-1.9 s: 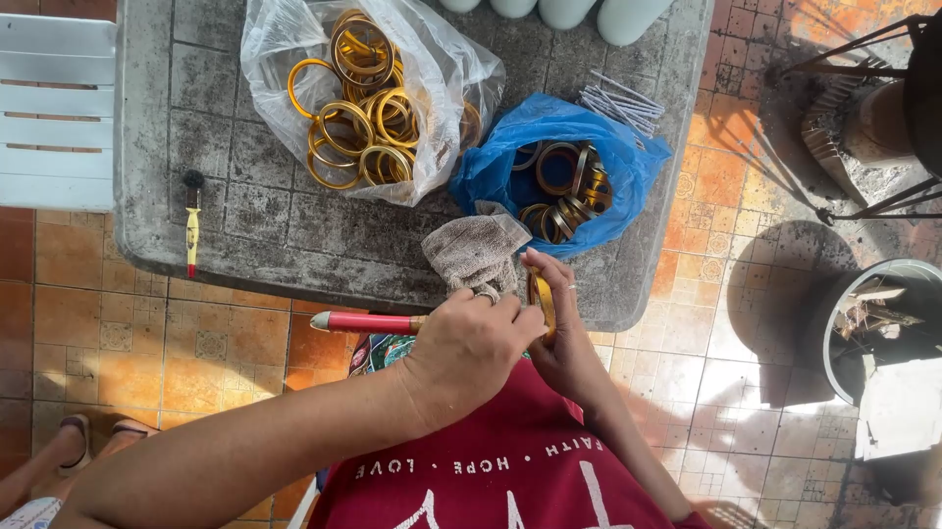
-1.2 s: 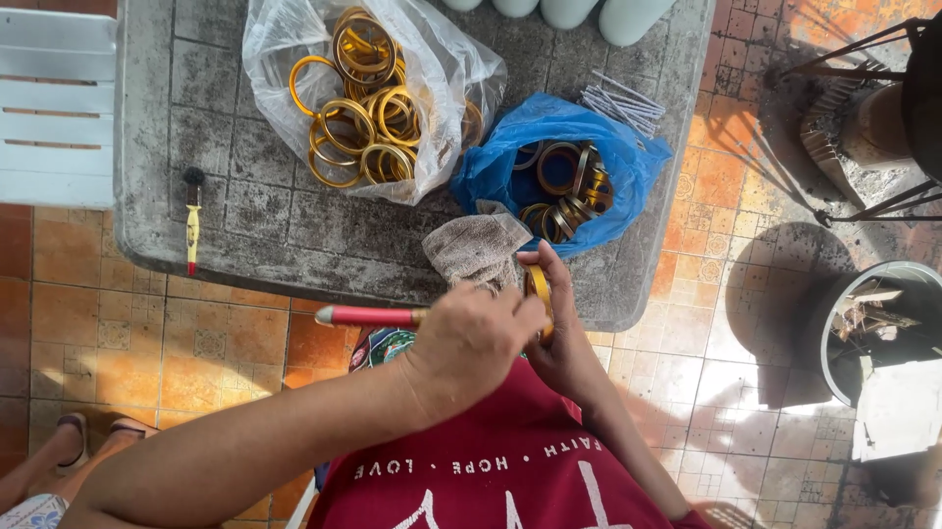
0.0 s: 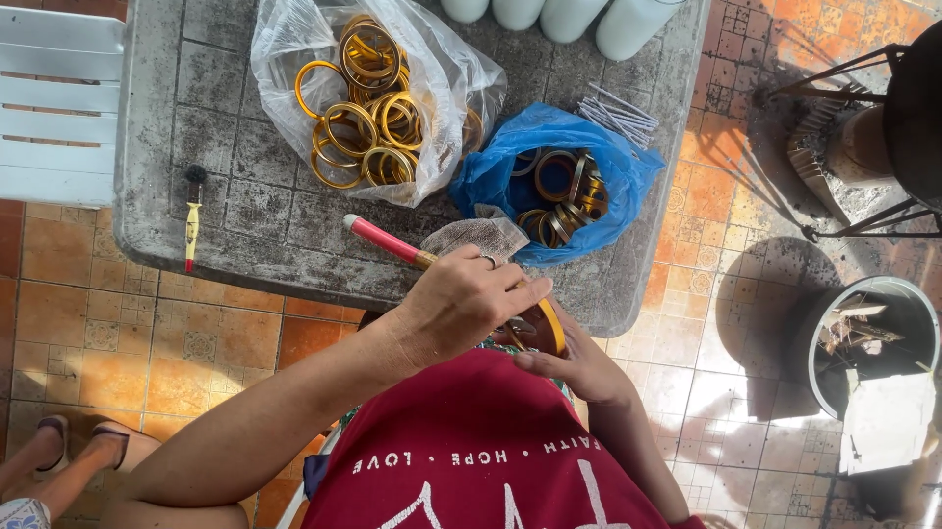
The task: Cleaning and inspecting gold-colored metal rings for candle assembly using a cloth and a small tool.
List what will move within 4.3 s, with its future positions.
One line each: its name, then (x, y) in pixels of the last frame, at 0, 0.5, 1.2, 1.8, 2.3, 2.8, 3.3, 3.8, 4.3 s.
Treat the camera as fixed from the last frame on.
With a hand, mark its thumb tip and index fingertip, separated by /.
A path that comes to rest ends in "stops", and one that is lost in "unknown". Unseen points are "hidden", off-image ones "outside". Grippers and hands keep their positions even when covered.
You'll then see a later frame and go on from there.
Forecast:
red-handled utility knife: (415, 256) (407, 276) (407, 311) (412, 306) (410, 303) (357, 254) (340, 230) stops
grey cleaning cloth: (477, 238) (477, 238) (477, 238) (477, 238) (477, 238) (477, 238) (477, 238) (478, 182) (471, 265)
gold metal ring: (536, 323) (533, 315) (545, 299) (547, 292) (542, 290) (532, 289) (540, 295) (551, 276) (586, 256)
left hand: (529, 294)/(547, 282) (533, 285)/(536, 272) (527, 298)/(527, 303) (531, 293)/(528, 300) (525, 300)/(525, 300) (451, 210)/(445, 222) (429, 246)/(422, 219) (486, 222)/(466, 179) (462, 298)/(449, 263)
right hand: (510, 368)/(508, 285) (513, 368)/(538, 251) (535, 309)/(538, 251) (537, 298)/(543, 243) (535, 301)/(534, 241) (520, 303)/(527, 239) (580, 288)/(530, 239) (585, 248)/(543, 231) (628, 243)/(597, 214)

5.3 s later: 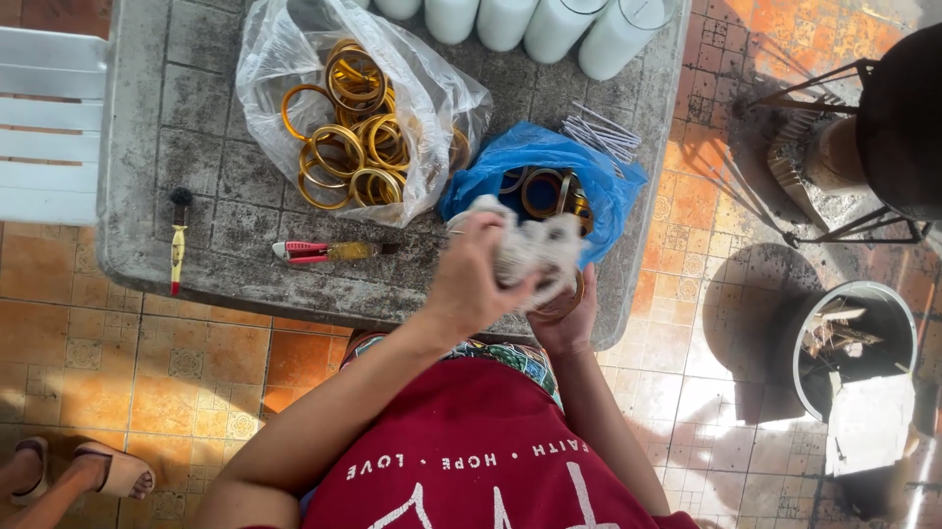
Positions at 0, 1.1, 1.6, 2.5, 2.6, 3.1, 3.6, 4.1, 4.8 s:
red-handled utility knife: (333, 251) (385, 255) (463, 274) (430, 318) (428, 302) (426, 303) (426, 301) (424, 314) (444, 348)
grey cleaning cloth: (527, 250) (474, 271) stops
gold metal ring: (556, 294) (532, 302) (528, 269) (560, 295) (558, 296) (557, 300) (559, 297) (564, 296) (568, 286)
left hand: (536, 279)/(512, 243) (401, 270)/(405, 249) (511, 260)/(500, 252) (517, 318)/(504, 322) (511, 298)/(500, 302) (514, 298)/(497, 309) (511, 292)/(499, 300) (513, 310)/(503, 323) (533, 334)/(523, 336)
right hand: (591, 266)/(557, 245) (562, 264)/(501, 266) (598, 280)/(544, 245) (619, 281)/(566, 259) (620, 282)/(564, 258) (622, 281)/(559, 260) (624, 278)/(557, 258) (632, 279)/(566, 256) (618, 281)/(587, 254)

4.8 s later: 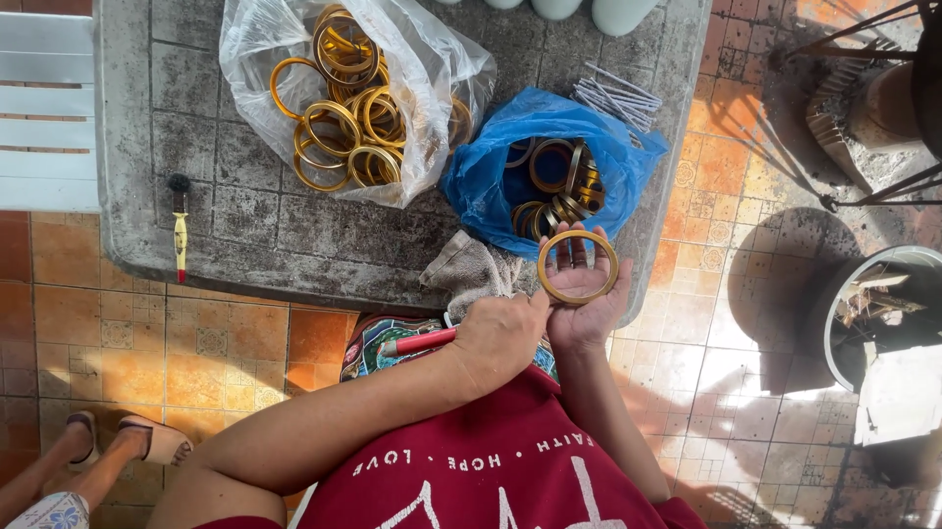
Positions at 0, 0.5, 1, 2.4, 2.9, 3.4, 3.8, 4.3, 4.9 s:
red-handled utility knife: (442, 338) (411, 267) (447, 295) (411, 238) (394, 206) (341, 206) stops
grey cleaning cloth: (471, 270) (471, 270) (471, 270) (471, 270) (471, 270) (471, 270) (488, 291) (586, 270) (519, 270)
gold metal ring: (577, 266) (568, 280) (556, 253) (548, 279) (529, 288) (537, 262) (556, 264) (560, 241) (587, 259)
left hand: (541, 317)/(530, 319) (523, 277)/(512, 277) (531, 233)/(523, 248) (513, 242)/(506, 240) (484, 215)/(477, 217) (477, 306)/(483, 280) (516, 286)/(505, 264) (584, 294)/(600, 255) (475, 316)/(499, 311)
right hand: (632, 260)/(598, 231) (620, 256)/(568, 235) (628, 257)/(561, 225) (592, 242)/(530, 244) (574, 242)/(508, 255) (566, 231)/(516, 223) (586, 240)/(546, 226) (592, 246)/(568, 232) (613, 237)/(578, 237)

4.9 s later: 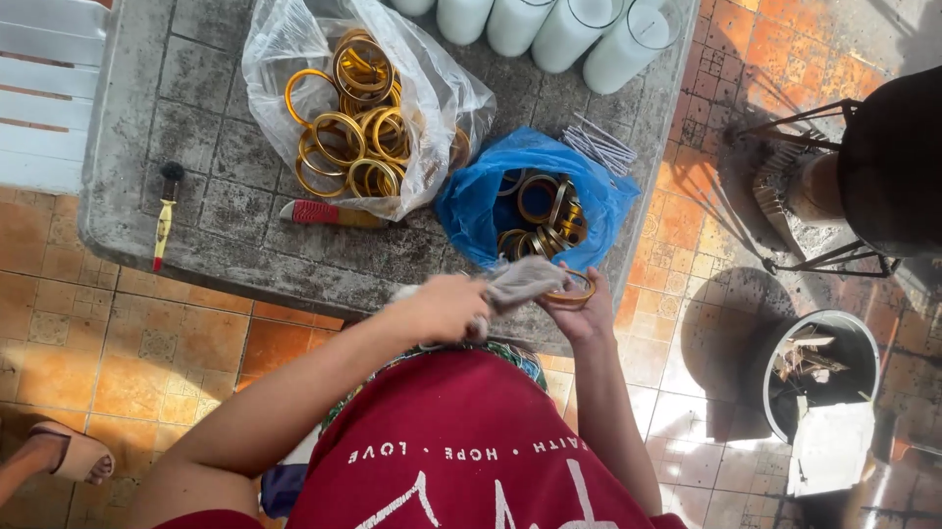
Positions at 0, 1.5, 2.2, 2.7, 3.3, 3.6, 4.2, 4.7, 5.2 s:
grey cleaning cloth: (512, 285) (457, 274) stops
pale gold and silver ring: hidden hidden hidden hidden (549, 238) (556, 257) (482, 274) (537, 270) (529, 273)
smaller dull gold ring: hidden hidden hidden hidden (546, 237) (556, 256) (477, 272) (441, 261) (385, 257)
left hand: (461, 329)/(485, 326) (356, 249)/(355, 242) (384, 266)/(383, 260) (395, 286)/(393, 276) (461, 267)/(465, 254) (516, 258)/(514, 241) (485, 270)/(485, 267) (427, 259)/(424, 256) (363, 257)/(359, 259)
right hand: (593, 268)/(561, 266) (517, 275)/(514, 264) (546, 234)/(544, 217) (515, 184)/(524, 178) (570, 232)/(575, 224) (576, 246)/(574, 242) (485, 340)/(526, 232) (588, 266)/(519, 233) (566, 256)/(506, 240)

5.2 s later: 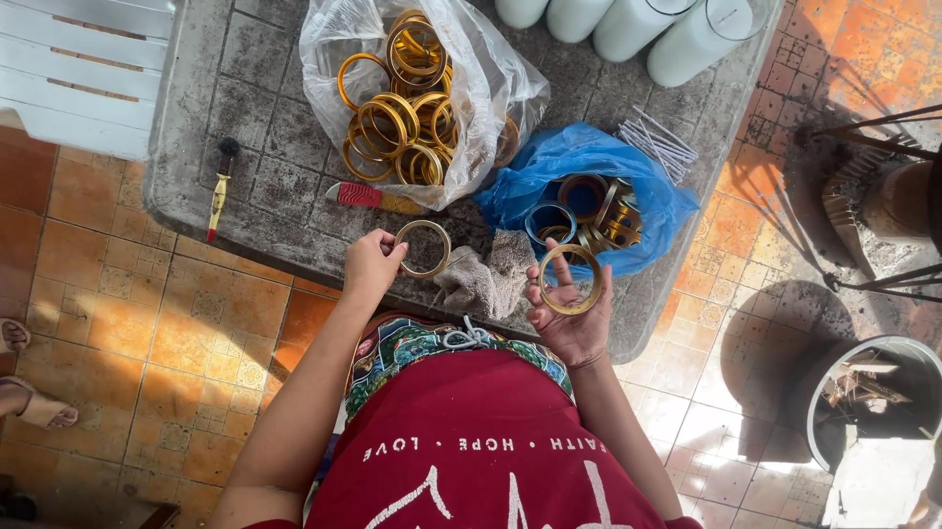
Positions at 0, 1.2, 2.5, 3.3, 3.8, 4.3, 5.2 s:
red-handled utility knife: (378, 198) (417, 290) (470, 242) (467, 243) (466, 255) (454, 329) (509, 302)
pale gold and silver ring: (570, 279) (555, 298) (563, 304) (564, 305) (584, 297) (600, 300) (572, 299)
left hand: (401, 247)/(396, 248) (530, 281)/(514, 274) (551, 271)/(551, 268) (528, 274)/(532, 270) (554, 263)/(547, 261) (540, 327)/(541, 314) (565, 282)/(550, 283)
right hand: (611, 266)/(548, 242) (602, 285)/(538, 255) (615, 279)/(535, 278) (617, 280)/(541, 280) (639, 289)/(575, 270) (648, 321)/(602, 245) (634, 282)/(588, 241)

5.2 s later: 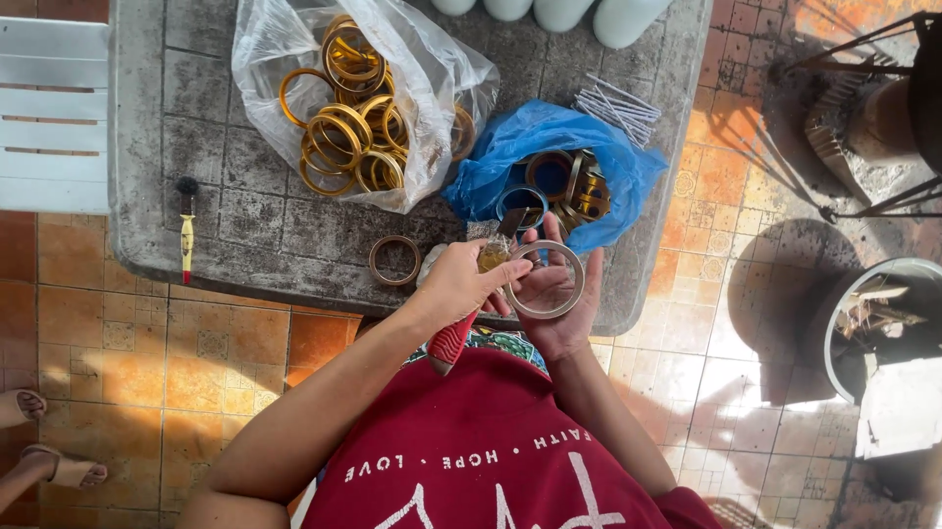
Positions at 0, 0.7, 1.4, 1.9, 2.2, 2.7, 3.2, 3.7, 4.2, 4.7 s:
red-handled utility knife: (471, 294) (447, 231) (369, 252) (419, 288) (389, 299) (318, 223) stops
grey cleaning cloth: (468, 250) (468, 250) (468, 250) (468, 250) (468, 250) (468, 250) (594, 249) (577, 280) (579, 245) (474, 260)
pale gold and silver ring: (543, 279) (532, 279) (547, 275) (549, 271) (550, 275) (543, 271) hidden hidden hidden (575, 273)
left hand: (529, 264)/(517, 267) (463, 228)/(461, 222) (418, 236)/(415, 226) (491, 278)/(503, 265) (496, 290)/(505, 276) (435, 252)/(441, 230) (596, 300)/(616, 284) (586, 291)/(610, 270) (531, 284)/(540, 284) (351, 237)/(348, 210)
right hand: (604, 252)/(552, 218) (501, 291)/(545, 226) (577, 250)/(533, 235) (596, 248)/(549, 224) (596, 254)/(549, 231) (578, 246)/(536, 228) (609, 259)/(578, 242) (610, 265)/(586, 250) (644, 248)/(601, 226) (622, 246)/(563, 225)

